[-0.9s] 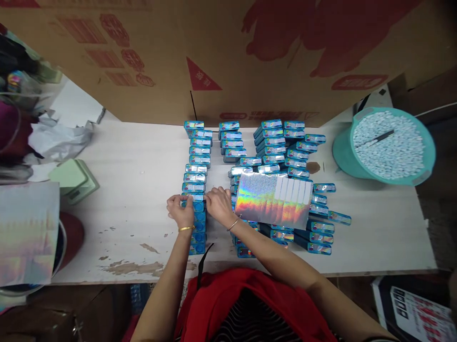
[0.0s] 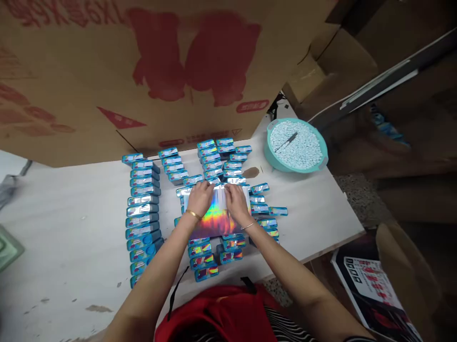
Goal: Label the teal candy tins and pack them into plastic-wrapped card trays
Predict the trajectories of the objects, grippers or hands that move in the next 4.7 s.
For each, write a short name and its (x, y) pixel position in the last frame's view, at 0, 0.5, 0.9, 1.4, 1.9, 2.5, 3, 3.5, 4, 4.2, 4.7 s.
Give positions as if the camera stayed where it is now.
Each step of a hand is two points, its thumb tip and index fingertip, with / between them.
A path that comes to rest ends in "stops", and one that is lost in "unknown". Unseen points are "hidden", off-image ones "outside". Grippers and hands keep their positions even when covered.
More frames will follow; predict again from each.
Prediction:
holographic label sheet: (217, 212) (220, 213) (220, 214) (224, 220) (224, 220) (224, 220) (224, 220) (224, 220) (220, 214) stops
holographic sticker label: (218, 194) (220, 196) (209, 226) (152, 253) (150, 244) (149, 245) (148, 246) (145, 239) stops
holographic sticker label: hidden hidden hidden hidden hidden hidden hidden hidden (216, 198) (216, 198) (213, 231)
left hand: (211, 192)/(215, 190) (215, 197)/(218, 195) (201, 225)/(198, 226) (144, 256)/(142, 259) (142, 247)/(140, 249) (144, 246)/(133, 246) (146, 245)/(130, 242) (141, 244)/(126, 242) (211, 196)/(214, 193) (211, 196)/(215, 195) (209, 230)/(208, 231)
right hand: (227, 190)/(222, 189) (226, 192)/(222, 193) (225, 195)/(221, 194) (162, 248)/(166, 255) (161, 240)/(162, 241) (161, 240)/(161, 241) (162, 245)/(160, 237) (157, 255)/(151, 254) (221, 197)/(217, 199) stops

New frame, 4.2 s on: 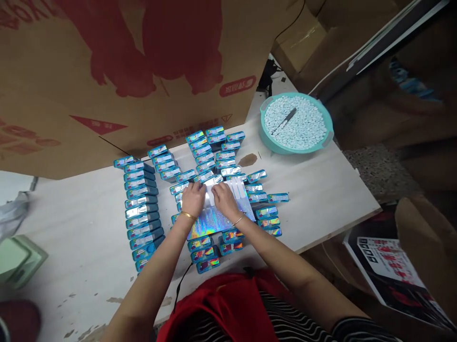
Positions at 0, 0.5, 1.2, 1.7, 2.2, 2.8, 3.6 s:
holographic sticker label: (209, 194) (204, 227) (153, 258) (156, 254) (158, 252) (149, 247) (149, 247)
left hand: (204, 192)/(209, 191) (201, 228)/(200, 229) (144, 262)/(142, 265) (147, 258)/(146, 260) (149, 256)/(143, 256) (145, 246)/(129, 241) (202, 203)/(206, 200)
right hand: (214, 190)/(211, 194) (214, 190)/(211, 193) (160, 253)/(165, 261) (162, 249)/(164, 255) (166, 247)/(164, 247) (160, 251)/(158, 243) (210, 192)/(206, 194)

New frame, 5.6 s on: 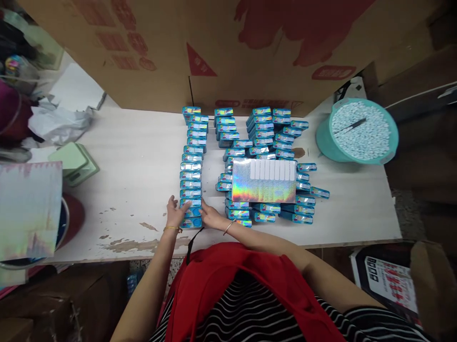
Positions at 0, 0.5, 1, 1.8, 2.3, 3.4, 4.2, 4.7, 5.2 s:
holographic sticker label: hidden (248, 161) (249, 165) (210, 216) (197, 214) (190, 209) stops
holographic sticker label: hidden hidden hidden hidden hidden hidden (239, 165) (241, 165) (213, 206)
left hand: (189, 202)/(174, 196) (244, 158)/(246, 153) (246, 163)/(247, 161) (204, 216)/(197, 217) (189, 212)/(187, 214) (191, 189)/(180, 180) (238, 159)/(238, 158) (240, 169)/(243, 167) (208, 206)/(202, 206)
right hand: (196, 211)/(193, 200) (254, 160)/(252, 166) (253, 161)/(250, 166) (216, 213)/(219, 219) (205, 211)/(207, 215) (217, 194)/(214, 194) (246, 161)/(243, 165) (247, 161)/(245, 165) (224, 203)/(221, 208)

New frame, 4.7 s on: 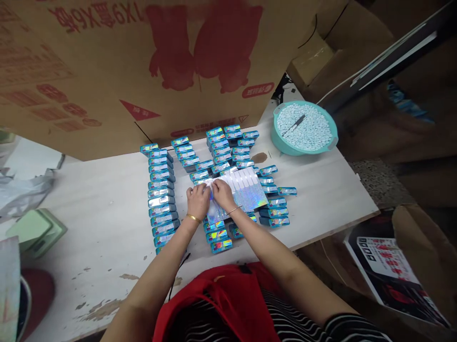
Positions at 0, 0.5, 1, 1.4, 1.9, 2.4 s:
holographic sticker label: (211, 189) (187, 242) (180, 264) (181, 260) stops
left hand: (209, 194)/(212, 191) (177, 246)/(173, 247) (169, 271)/(168, 273) (171, 265)/(169, 266) (175, 262)/(159, 258) (167, 253)/(151, 243)
right hand: (213, 184)/(213, 189) (194, 238)/(196, 242) (186, 264)/(193, 271) (188, 259)/(192, 265) (191, 262)/(187, 257) (189, 263)/(188, 262)

